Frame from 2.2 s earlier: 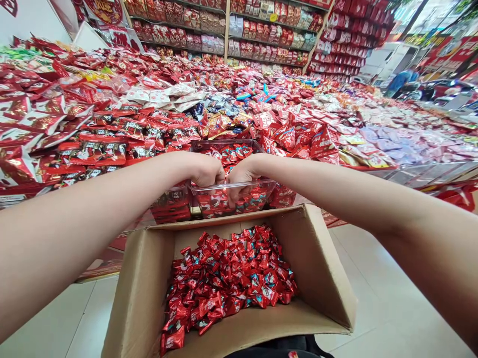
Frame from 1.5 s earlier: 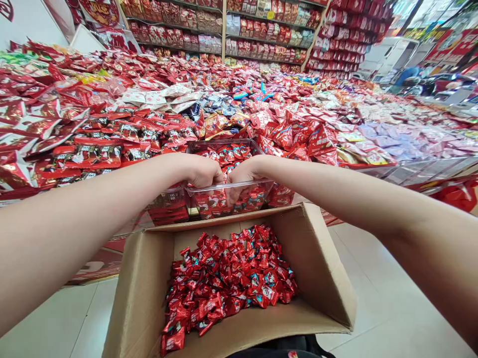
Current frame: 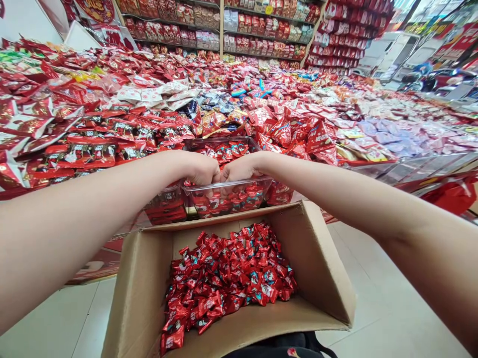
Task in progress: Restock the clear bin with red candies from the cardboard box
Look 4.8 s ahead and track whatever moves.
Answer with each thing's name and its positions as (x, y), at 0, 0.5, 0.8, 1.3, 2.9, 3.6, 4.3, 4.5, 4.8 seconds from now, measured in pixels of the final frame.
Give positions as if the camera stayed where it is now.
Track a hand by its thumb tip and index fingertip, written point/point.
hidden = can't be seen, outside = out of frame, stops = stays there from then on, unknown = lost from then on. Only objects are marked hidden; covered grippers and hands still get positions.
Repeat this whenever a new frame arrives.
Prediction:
left hand: (212, 201)/(215, 198) (214, 198)/(215, 199) (214, 194)/(216, 195) (198, 211)/(207, 201) (186, 206)/(187, 185) (208, 165)/(217, 160) (210, 169)/(217, 164) (210, 170)/(217, 165) (207, 178)/(216, 169)
right hand: (222, 201)/(224, 199) (236, 181)/(233, 184) (256, 187)/(250, 189) (195, 262)/(197, 256) (248, 164)/(241, 163) (226, 196)/(221, 192) (229, 200)/(226, 195) (228, 199)/(226, 195) (237, 175)/(237, 175)

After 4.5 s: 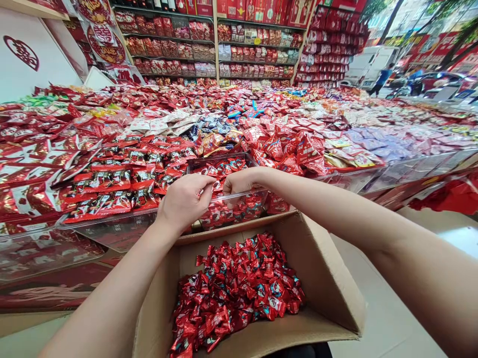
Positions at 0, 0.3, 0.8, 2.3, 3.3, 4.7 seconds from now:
red wrapped candy: hidden hidden (235, 261) (238, 251) hidden hidden
left hand: (212, 187)/(218, 182) (209, 194)/(216, 186) (210, 246)/(217, 239) (245, 261)/(250, 255) (203, 245)/(201, 234) (203, 248)/(203, 239)
right hand: (229, 212)/(228, 207) (236, 190)/(236, 189) (236, 268)/(236, 264) (244, 254)/(238, 244) (240, 192)/(236, 194) (246, 204)/(246, 199)

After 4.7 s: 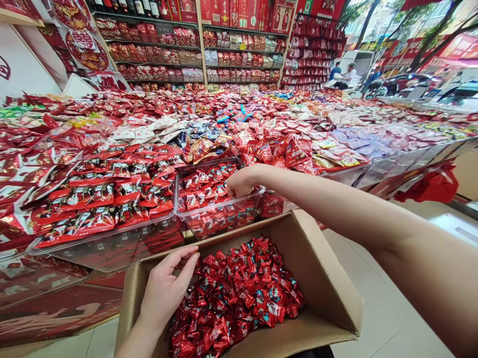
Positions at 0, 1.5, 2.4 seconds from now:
left hand: (196, 260)/(196, 250) (198, 260)/(199, 251) (216, 319)/(224, 315)
right hand: (239, 210)/(239, 205) (243, 212)/(246, 209) (253, 301)/(240, 288)

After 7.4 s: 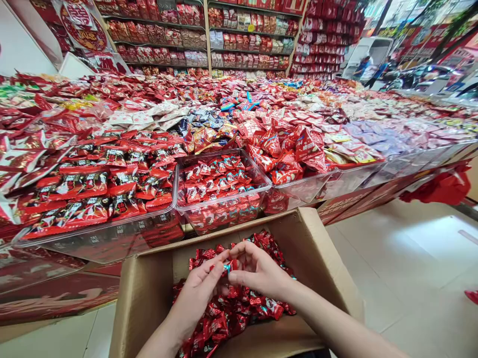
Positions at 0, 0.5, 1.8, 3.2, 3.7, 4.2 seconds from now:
red candy with blue patch: (230, 266) (228, 267) (215, 257) (228, 176) hidden hidden
left hand: (226, 265)/(233, 250) (224, 260)/(232, 255) (203, 260)/(215, 252) (229, 278)/(230, 274) (188, 252)/(188, 246) (187, 252)/(186, 245)
right hand: (231, 274)/(232, 260) (234, 261)/(236, 268) (226, 244)/(223, 249) (237, 179)/(235, 184) (256, 253)/(248, 262) (203, 271)/(200, 265)

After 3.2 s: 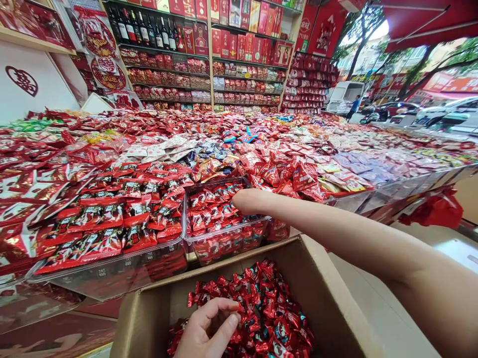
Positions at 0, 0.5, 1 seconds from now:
left hand: (238, 316)/(239, 311) (197, 286)/(196, 279) (196, 285)/(194, 278)
right hand: (243, 207)/(240, 212) (265, 286)/(258, 297) (206, 309)/(203, 301)

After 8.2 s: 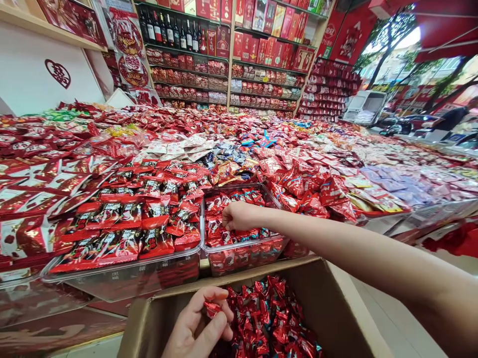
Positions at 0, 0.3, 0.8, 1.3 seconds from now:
red wrapped candy: (212, 309) (216, 311) (219, 312) (220, 299)
left hand: (225, 310)/(228, 297) (230, 311)/(231, 299) (235, 315)/(233, 299) (226, 306)/(219, 273)
right hand: (231, 229)/(226, 229) (219, 234)/(219, 233) (220, 229)/(220, 229) (229, 243)/(227, 247)

